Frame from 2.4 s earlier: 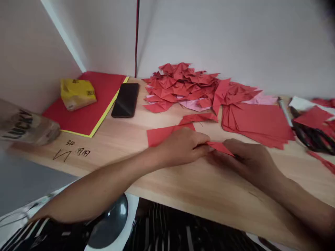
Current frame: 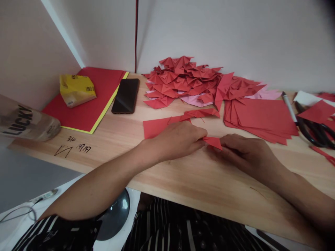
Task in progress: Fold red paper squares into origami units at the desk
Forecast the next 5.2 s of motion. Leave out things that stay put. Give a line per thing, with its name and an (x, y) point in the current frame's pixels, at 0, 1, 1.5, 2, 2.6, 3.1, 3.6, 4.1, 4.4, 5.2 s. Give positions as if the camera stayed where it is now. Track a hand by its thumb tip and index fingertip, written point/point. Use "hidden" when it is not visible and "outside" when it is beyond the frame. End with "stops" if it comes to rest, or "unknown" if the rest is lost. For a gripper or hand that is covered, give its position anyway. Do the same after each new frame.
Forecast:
folded red origami piece: (213, 142) (217, 145) (222, 145) (223, 145) (218, 143) (217, 142) stops
left hand: (204, 141)/(194, 147) (204, 141)/(197, 149) (209, 144)/(202, 150) (210, 143)/(204, 150) (207, 142)/(197, 147) stops
right hand: (215, 147)/(221, 154) (220, 146)/(224, 154) (222, 146)/(232, 157) (221, 147)/(229, 156) (218, 146)/(235, 157) (219, 145)/(240, 156) (216, 146)/(234, 157) (217, 146)/(222, 154) (217, 147)/(231, 157) (218, 146)/(235, 158)

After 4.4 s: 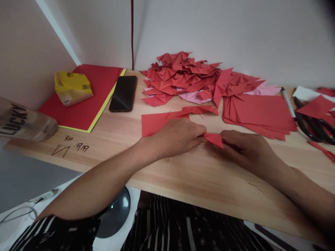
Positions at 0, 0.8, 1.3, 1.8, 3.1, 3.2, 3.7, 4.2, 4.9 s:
right hand: (216, 144)/(230, 154) (217, 143)/(234, 154) (215, 143)/(228, 153) (215, 144)/(228, 153) (215, 144)/(238, 153) (215, 144)/(240, 153) (215, 144)/(239, 153) (214, 144)/(232, 153) (217, 144)/(236, 153)

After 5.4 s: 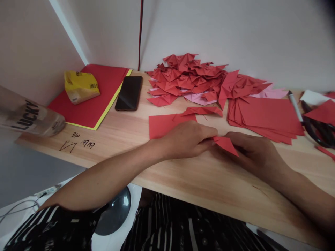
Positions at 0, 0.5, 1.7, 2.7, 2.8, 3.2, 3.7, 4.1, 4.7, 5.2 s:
folded red origami piece: (224, 144) (228, 146) (236, 141) (235, 132) (236, 133) (236, 128) (236, 129) (235, 129) (233, 125) (229, 124)
left hand: (214, 142)/(207, 149) (217, 145)/(211, 150) (229, 144)/(209, 151) (235, 136)/(220, 140) (231, 140)/(218, 145) (227, 140)/(231, 128) (225, 148)/(225, 138) (229, 146)/(227, 143) (243, 135)/(223, 135) (232, 129)/(216, 131)
right hand: (223, 144)/(223, 151) (228, 147)/(221, 150) (225, 144)/(228, 153) (228, 142)/(227, 148) (224, 141)/(226, 147) (228, 136)/(232, 146) (229, 136)/(226, 143) (225, 137)/(226, 146) (223, 138)/(222, 145) (220, 136)/(219, 147)

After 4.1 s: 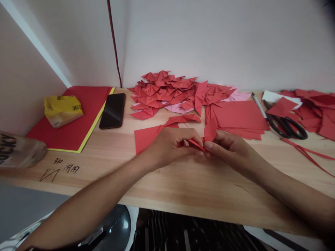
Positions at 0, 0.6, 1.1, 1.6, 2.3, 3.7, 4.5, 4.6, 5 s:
folded red origami piece: (207, 135) (205, 132) (202, 131) (202, 132) (205, 130) (185, 119) (179, 116) (178, 117) (174, 115)
left hand: (204, 152)/(202, 150) (212, 141)/(199, 142) (204, 136)/(193, 139) (206, 136)/(186, 134) (210, 140)/(194, 146) (193, 125)/(183, 143) (184, 119)/(176, 137) (186, 120)/(178, 135) (180, 116)/(175, 131)
right hand: (201, 144)/(205, 151) (199, 146)/(201, 152) (197, 144)/(199, 153) (194, 147)/(196, 150) (198, 146)/(201, 150) (182, 134)/(185, 146) (179, 129)/(185, 145) (178, 132)/(186, 148) (177, 128)/(182, 141)

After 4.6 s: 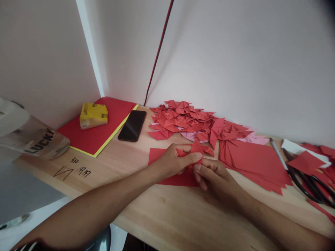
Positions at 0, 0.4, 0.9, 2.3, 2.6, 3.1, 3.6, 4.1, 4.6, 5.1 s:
folded red origami piece: (196, 149) (192, 145) (189, 143) (196, 144) (193, 143) (196, 145) (196, 148) (195, 151) (196, 148) (200, 149)
left hand: (204, 154)/(193, 166) (199, 149)/(190, 161) (196, 148)/(181, 160) (194, 147)/(188, 149) (198, 148)/(187, 152) (201, 156)/(195, 162) (197, 157)/(193, 165) (196, 160)/(194, 168) (197, 156)/(195, 165) (200, 161)/(197, 170)
right hand: (193, 163)/(198, 181) (192, 158)/(195, 172) (193, 154)/(197, 170) (204, 153)/(203, 139) (203, 155)/(198, 153) (201, 152)/(202, 156) (200, 153)/(203, 158) (198, 155)/(200, 160) (197, 153)/(199, 158) (196, 156)/(199, 161)

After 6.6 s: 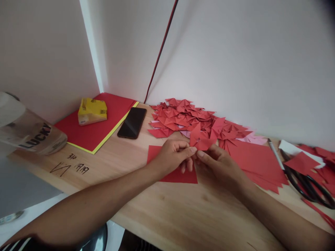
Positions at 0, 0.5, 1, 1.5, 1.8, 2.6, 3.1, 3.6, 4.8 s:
folded red origami piece: (200, 140) (202, 142) (200, 144) (198, 144) (196, 144) (195, 146) (196, 147) (195, 149) (194, 149)
left hand: (199, 149)/(194, 160) (197, 151)/(195, 154) (194, 152)/(198, 152) (195, 154)/(195, 154) (194, 152)/(189, 153) (192, 152)/(187, 151) (200, 155)/(188, 159) (201, 157)/(190, 162) (196, 153)/(184, 160)
right hand: (197, 151)/(201, 157) (201, 148)/(202, 155) (198, 150)/(203, 157) (195, 153)/(202, 159) (194, 152)/(202, 158) (191, 156)/(192, 162) (193, 157)/(198, 172) stops

